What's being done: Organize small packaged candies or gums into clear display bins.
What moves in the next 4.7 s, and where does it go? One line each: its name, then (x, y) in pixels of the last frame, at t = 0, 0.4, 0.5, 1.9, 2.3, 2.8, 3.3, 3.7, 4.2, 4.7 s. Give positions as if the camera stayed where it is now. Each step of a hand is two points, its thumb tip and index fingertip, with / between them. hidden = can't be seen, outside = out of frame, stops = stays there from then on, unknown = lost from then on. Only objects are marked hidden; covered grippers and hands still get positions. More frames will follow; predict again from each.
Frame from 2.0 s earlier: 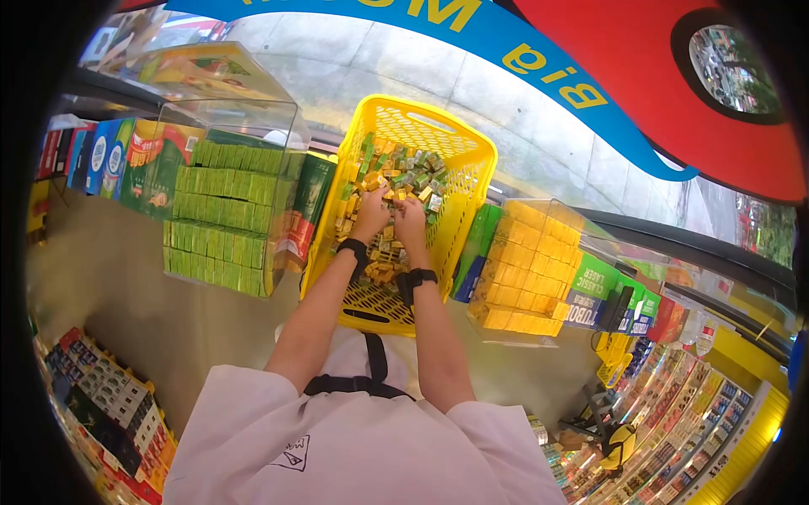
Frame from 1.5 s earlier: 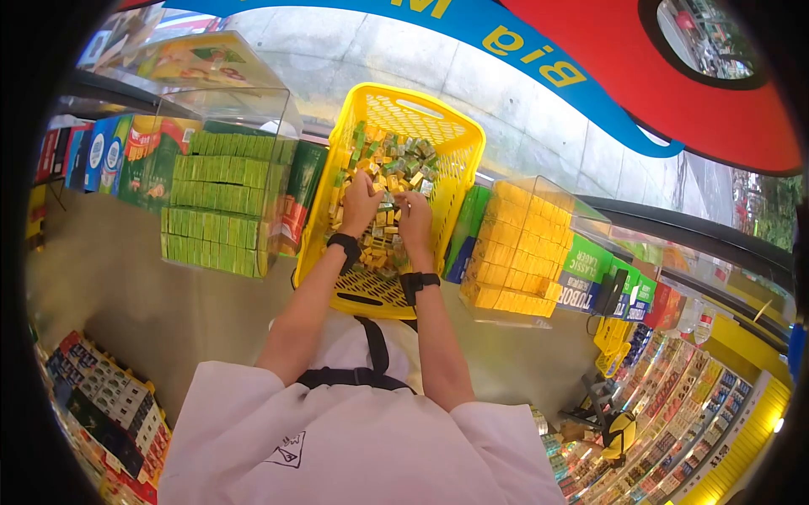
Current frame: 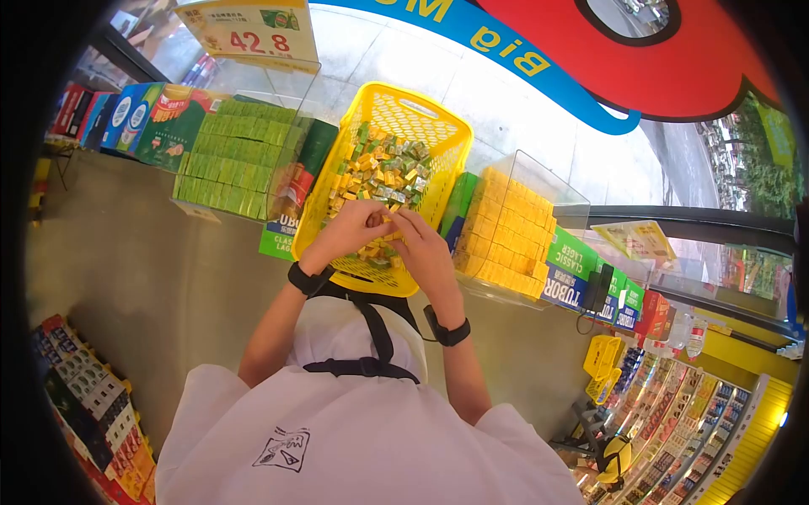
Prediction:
bunch of yellow wrapped candies: (389, 221) (450, 239) (468, 245) (530, 265) (531, 266) (530, 267) hidden hidden hidden hidden
left hand: (395, 223)/(384, 219) (458, 244)/(450, 231) (472, 248)/(466, 230) (515, 291)/(530, 251) (515, 292)/(528, 255) (517, 287)/(528, 258) (466, 235)/(475, 226) (357, 214)/(366, 200) (350, 220)/(341, 208) (347, 212)/(349, 203)
right hand: (395, 239)/(394, 209) (453, 260)/(460, 229) (467, 263)/(476, 234) (533, 266)/(532, 253) (527, 282)/(539, 249) (523, 292)/(533, 249) (489, 228)/(488, 201) (382, 206)/(378, 186) (355, 219)/(356, 199) (355, 218)/(355, 196)

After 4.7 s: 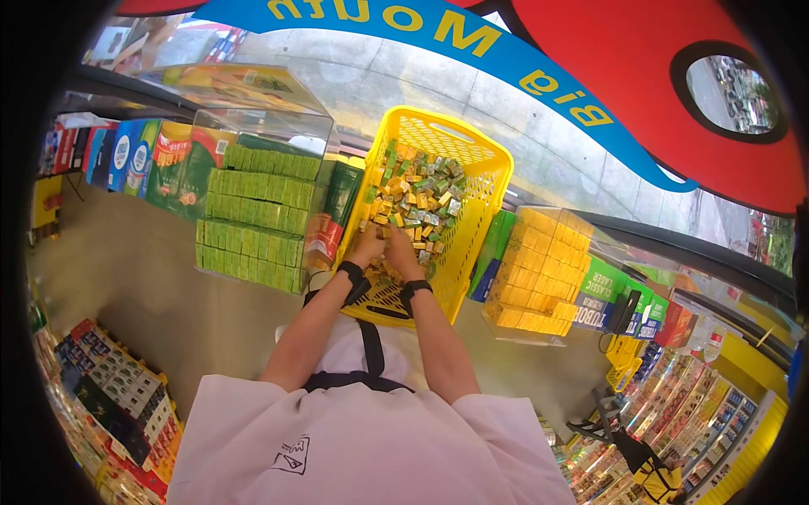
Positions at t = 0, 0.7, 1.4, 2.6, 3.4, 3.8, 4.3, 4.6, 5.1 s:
bunch of yellow wrapped candies: (383, 232) (406, 256) (429, 284) (557, 311) (554, 308) (551, 308) (551, 308) (560, 313) hidden
left hand: (379, 238)/(380, 225) (405, 263)/(407, 240) (428, 293)/(428, 264) (543, 335)/(562, 302) (535, 331)/(557, 297) (535, 329)/(554, 296) (535, 329)/(555, 297) (538, 332)/(559, 296) (555, 336)/(579, 302)
right hand: (387, 244)/(386, 221) (404, 256)/(414, 243) (430, 304)/(436, 275) (553, 315)/(562, 298) (543, 334)/(564, 300) (542, 333)/(562, 300) (543, 332)/(562, 299) (558, 328)/(583, 303) (568, 329)/(581, 314)

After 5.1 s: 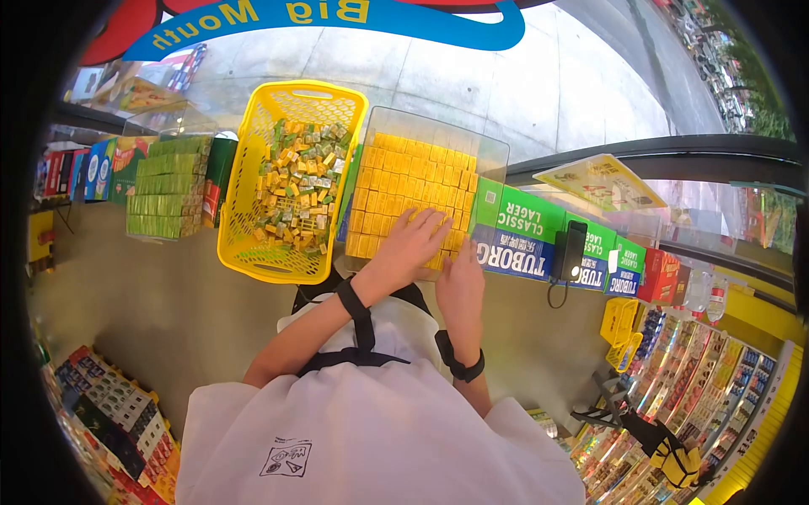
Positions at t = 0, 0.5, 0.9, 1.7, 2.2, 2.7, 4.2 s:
left hand: (436, 269)/(450, 216) (447, 267)/(466, 225) (445, 267)/(465, 228) (445, 262)/(466, 224) (399, 236)/(413, 205) (274, 228)/(282, 209) (301, 210)/(304, 199)
right hand: (449, 256)/(466, 237) (453, 278)/(460, 257) (454, 271)/(470, 249) (450, 271)/(466, 242) (428, 242)/(432, 216) (287, 214)/(281, 195) (306, 210)/(318, 192)

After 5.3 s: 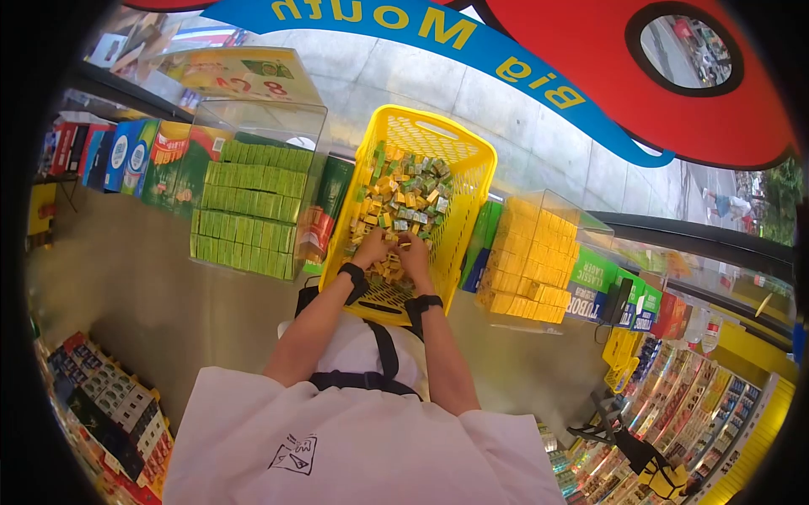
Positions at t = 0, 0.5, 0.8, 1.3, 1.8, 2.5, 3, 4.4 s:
bunch of yellow wrapped candies: (391, 239) (397, 247) (398, 251) (386, 251) (392, 264) (503, 296) (558, 300) (535, 289)
left hand: (395, 239)/(384, 230) (402, 248)/(396, 238) (400, 251)/(395, 241) (394, 260)/(392, 239) (401, 271)/(401, 241) (505, 307)/(511, 274) (544, 317)/(560, 293) (515, 315)/(531, 287)
right hand: (391, 240)/(398, 233) (400, 256)/(407, 240) (398, 266)/(404, 245) (386, 273)/(391, 248) (395, 287)/(400, 259) (499, 320)/(513, 293) (547, 300)/(557, 280) (534, 292)/(535, 279)

